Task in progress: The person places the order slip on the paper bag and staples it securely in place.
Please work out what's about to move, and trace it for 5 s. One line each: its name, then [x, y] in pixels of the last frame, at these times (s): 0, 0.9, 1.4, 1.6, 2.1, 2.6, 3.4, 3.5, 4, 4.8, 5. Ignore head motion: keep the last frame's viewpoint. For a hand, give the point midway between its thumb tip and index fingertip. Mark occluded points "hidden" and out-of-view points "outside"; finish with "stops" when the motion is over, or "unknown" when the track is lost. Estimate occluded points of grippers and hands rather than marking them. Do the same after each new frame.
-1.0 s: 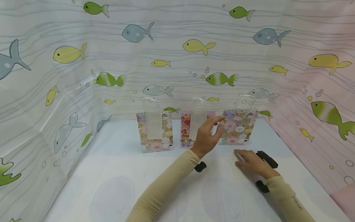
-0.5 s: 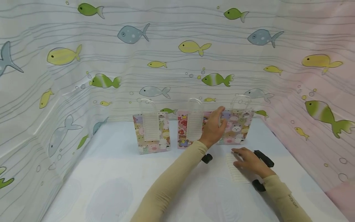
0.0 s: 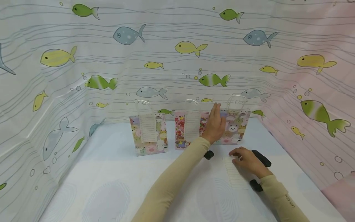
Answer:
pastel animal-print paper bag: [233, 127] [234, 129] [235, 130] [235, 132] [234, 138] stops
white lined order slip: [235, 171] [236, 175] [233, 167] [232, 155] [234, 136] stops
left hand: [219, 110] [223, 115] [223, 115] [223, 115] [225, 117] [227, 119] [229, 120] stops
right hand: [229, 159] [232, 161] [233, 152] [236, 144] [242, 128] [241, 124] stops

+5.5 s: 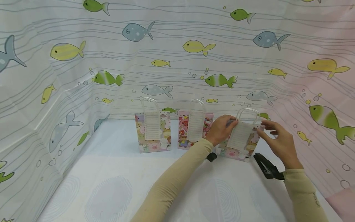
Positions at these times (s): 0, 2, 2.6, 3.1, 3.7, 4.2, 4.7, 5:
black stapler: [265, 165] hidden [269, 151] [280, 125] [267, 107] [257, 105] [248, 108] [247, 110]

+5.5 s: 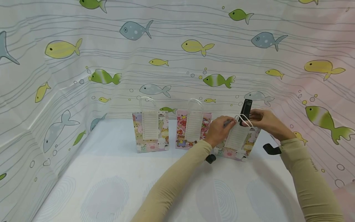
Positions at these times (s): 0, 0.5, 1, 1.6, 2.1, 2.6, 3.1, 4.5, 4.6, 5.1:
black stapler: [245, 112] [244, 114] [245, 114] [244, 115] [242, 114] [242, 114] [243, 115] [268, 108] [267, 112] [264, 133]
right hand: [244, 118] [241, 120] [242, 119] [242, 121] [239, 120] [238, 120] [239, 120] [267, 111] [268, 115] [268, 133]

